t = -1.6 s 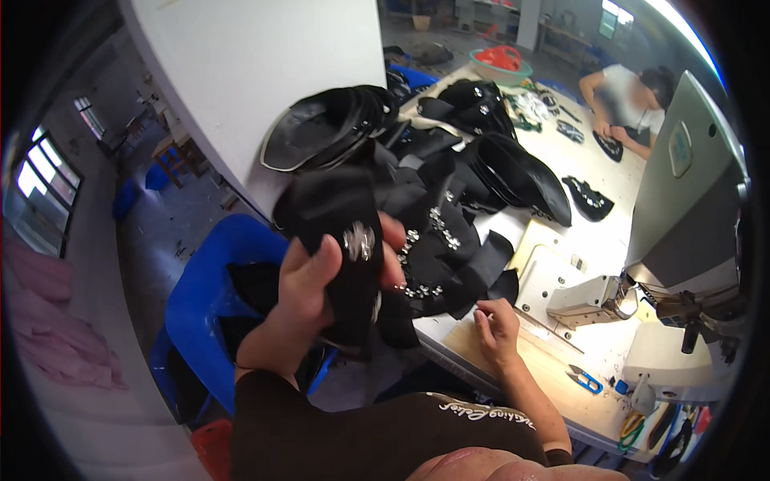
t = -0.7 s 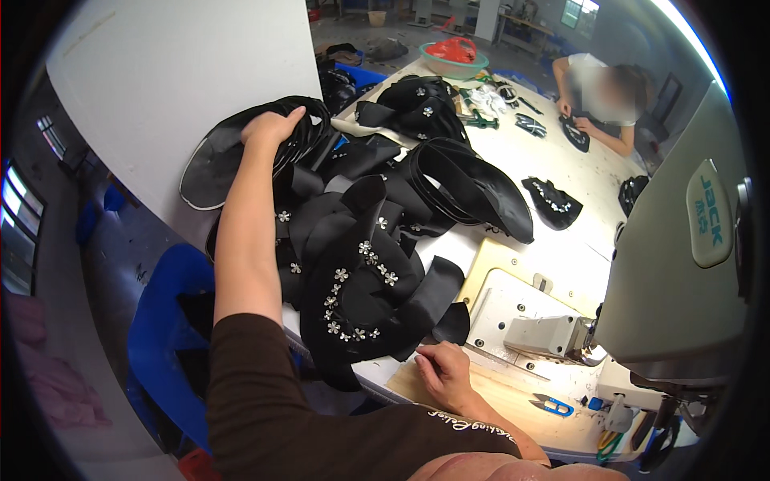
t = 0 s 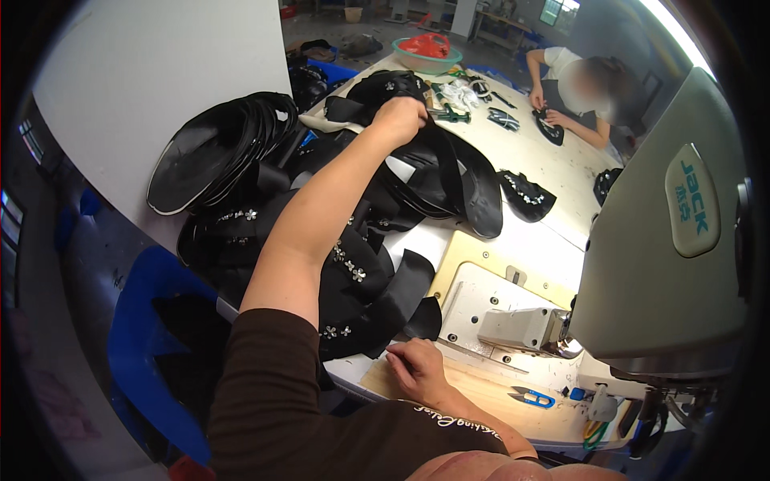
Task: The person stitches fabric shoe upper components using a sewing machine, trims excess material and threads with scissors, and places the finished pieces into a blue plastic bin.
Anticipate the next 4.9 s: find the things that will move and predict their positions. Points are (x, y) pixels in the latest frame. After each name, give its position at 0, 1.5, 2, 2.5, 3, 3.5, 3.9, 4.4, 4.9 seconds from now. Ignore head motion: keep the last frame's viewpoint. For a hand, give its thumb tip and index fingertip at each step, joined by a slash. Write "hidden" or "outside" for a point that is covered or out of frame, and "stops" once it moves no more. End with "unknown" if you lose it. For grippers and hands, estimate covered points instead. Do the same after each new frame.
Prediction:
black shoe upper with silver ornament: (463, 174) (447, 396) (451, 404) (490, 382) (495, 379) (496, 376) (489, 376) (480, 343) (400, 381)
left hand: (422, 124)/(420, 118) (476, 386)/(479, 373) (473, 399)/(495, 391) (504, 343)/(545, 335) (505, 338)/(545, 329) (503, 335)/(544, 328) (501, 325)/(542, 321) (470, 298)/(491, 278) (355, 372)/(358, 323)
right hand: (388, 358)/(388, 353) (491, 375)/(482, 381) (501, 384)/(492, 379) (529, 357)/(549, 335) (533, 358)/(555, 334) (526, 375)/(545, 358) (508, 390)/(520, 378) (488, 395)/(502, 378) (417, 439)/(406, 416)

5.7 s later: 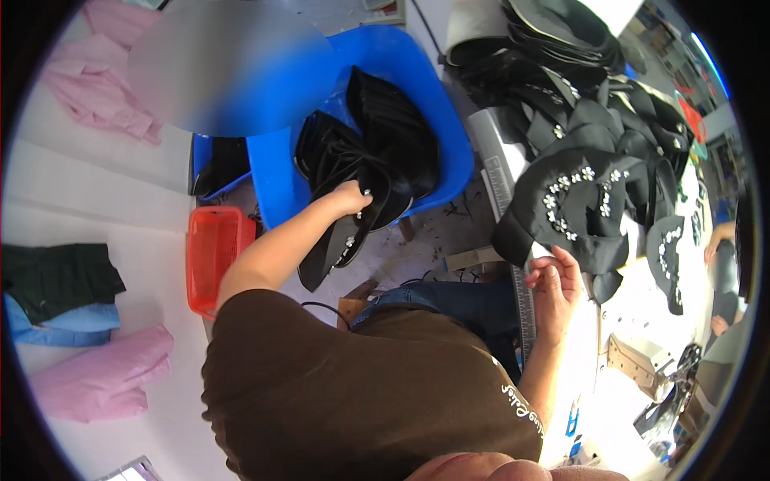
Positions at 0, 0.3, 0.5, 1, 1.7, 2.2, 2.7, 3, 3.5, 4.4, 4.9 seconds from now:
black shoe upper with silver ornament: (343, 228) (349, 198) (369, 188) hidden hidden hidden hidden hidden hidden hidden hidden
open black shoe upper with rhinestone flowers: (665, 262) (665, 262) (665, 262) (665, 262) (691, 290) (622, 345) (610, 381) (619, 378) stops
left hand: (369, 199)/(359, 191) (384, 151)/(369, 160) (381, 135)/(385, 142) (684, 233)/(698, 214) (716, 241)/(719, 239) (656, 317)/(666, 326) (625, 394)/(636, 401) (644, 378)/(650, 389) (646, 372)/(651, 385) (643, 363)/(652, 382) (641, 366)/(653, 379)
right hand: (551, 268)/(554, 248) (545, 268)/(549, 248) (537, 266)/(539, 247) (526, 272)/(527, 250) (545, 274)/(550, 257) (625, 386)/(648, 386) (625, 421)/(637, 421) (630, 421)/(647, 410) (634, 414)/(652, 404) (645, 411)/(661, 398) (639, 412)/(658, 392)

